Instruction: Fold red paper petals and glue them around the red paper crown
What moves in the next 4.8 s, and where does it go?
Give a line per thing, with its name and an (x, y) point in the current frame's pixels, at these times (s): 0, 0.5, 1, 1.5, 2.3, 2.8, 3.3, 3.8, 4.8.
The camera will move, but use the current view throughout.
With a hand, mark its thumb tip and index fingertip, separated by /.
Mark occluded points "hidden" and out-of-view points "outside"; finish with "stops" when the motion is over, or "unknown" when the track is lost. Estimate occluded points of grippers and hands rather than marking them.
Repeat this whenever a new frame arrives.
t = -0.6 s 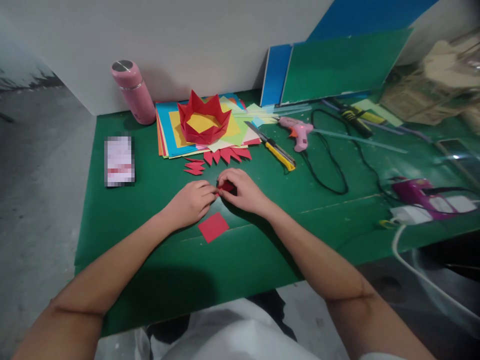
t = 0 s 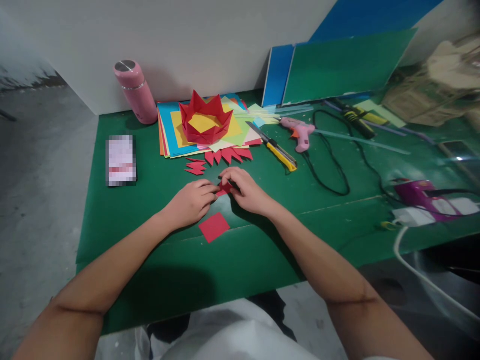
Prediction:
right hand: (234, 189)/(224, 188) (230, 182)/(227, 183) (226, 185)/(220, 179) (225, 186)/(223, 186) (228, 186)/(223, 184) (226, 185)/(226, 187) (224, 186)/(223, 188) stops

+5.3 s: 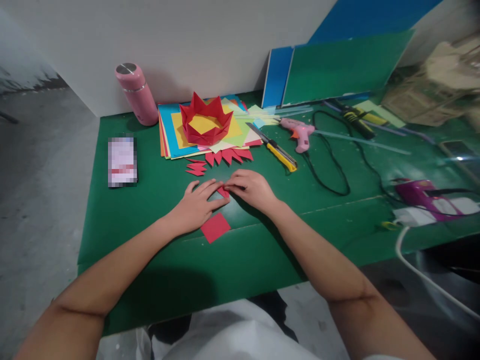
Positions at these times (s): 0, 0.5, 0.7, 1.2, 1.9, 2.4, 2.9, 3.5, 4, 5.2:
left hand: (212, 206)/(228, 202) (212, 207)/(227, 201) (211, 206)/(228, 201) (210, 206)/(228, 201) (210, 205)/(228, 201) (210, 205)/(227, 202) (208, 202)/(223, 194) (207, 196)/(217, 193) (208, 199)/(221, 196) (208, 199)/(221, 195)

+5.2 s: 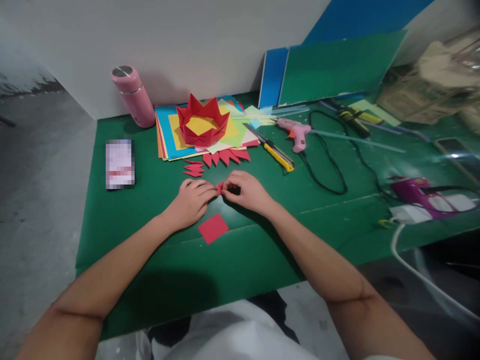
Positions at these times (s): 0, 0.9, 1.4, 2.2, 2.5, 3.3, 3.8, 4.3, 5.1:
left hand: (206, 200)/(219, 196) (205, 200)/(220, 196) (206, 199)/(219, 197) (217, 197)/(216, 200) (219, 197)/(216, 201) (216, 196)/(214, 200) (215, 196)/(212, 198) stops
right hand: (223, 190)/(226, 194) (226, 189)/(224, 192) (224, 192)/(221, 196) (220, 202)/(221, 202) (220, 197)/(220, 200) stops

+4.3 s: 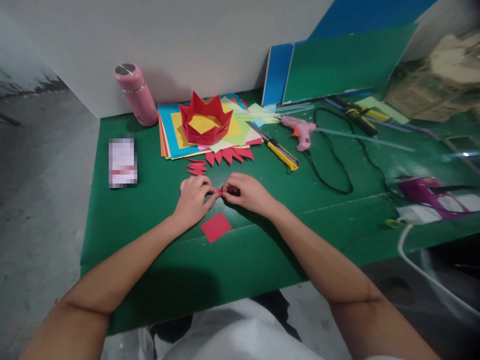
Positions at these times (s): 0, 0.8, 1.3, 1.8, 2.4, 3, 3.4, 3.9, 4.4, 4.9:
small red folded paper petal: (220, 191) (219, 192) (219, 192) (220, 191) (223, 190) (226, 181) (227, 182) (230, 189) stops
left hand: (217, 193)/(215, 195) (215, 193)/(214, 196) (217, 193)/(215, 195) (217, 193)/(214, 191) (220, 191)/(218, 193) (229, 182)/(219, 185) (227, 179)/(222, 183) (229, 182)/(224, 179) (230, 184)/(225, 182) (233, 188)/(227, 186)
right hand: (224, 194)/(226, 196) (224, 194)/(226, 196) (225, 194)/(227, 195) (224, 192)/(219, 190) (224, 191)/(225, 191) (224, 184)/(229, 184) (225, 185)/(231, 184) (227, 179)/(230, 184) stops

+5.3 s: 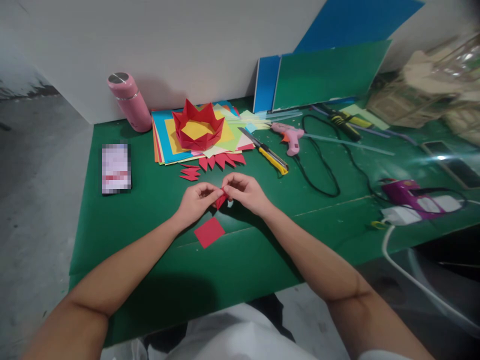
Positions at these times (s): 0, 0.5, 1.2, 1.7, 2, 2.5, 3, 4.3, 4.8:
small red folded paper petal: (221, 199) (221, 200) (216, 190) (219, 189) (220, 191) stops
left hand: (226, 190)/(219, 195) (228, 193)/(217, 197) (219, 183)/(213, 188) (221, 186)/(215, 188) (223, 186)/(213, 191) (221, 183)/(217, 190) (219, 182)/(216, 188) (219, 184)/(217, 188) (223, 186)/(217, 191)

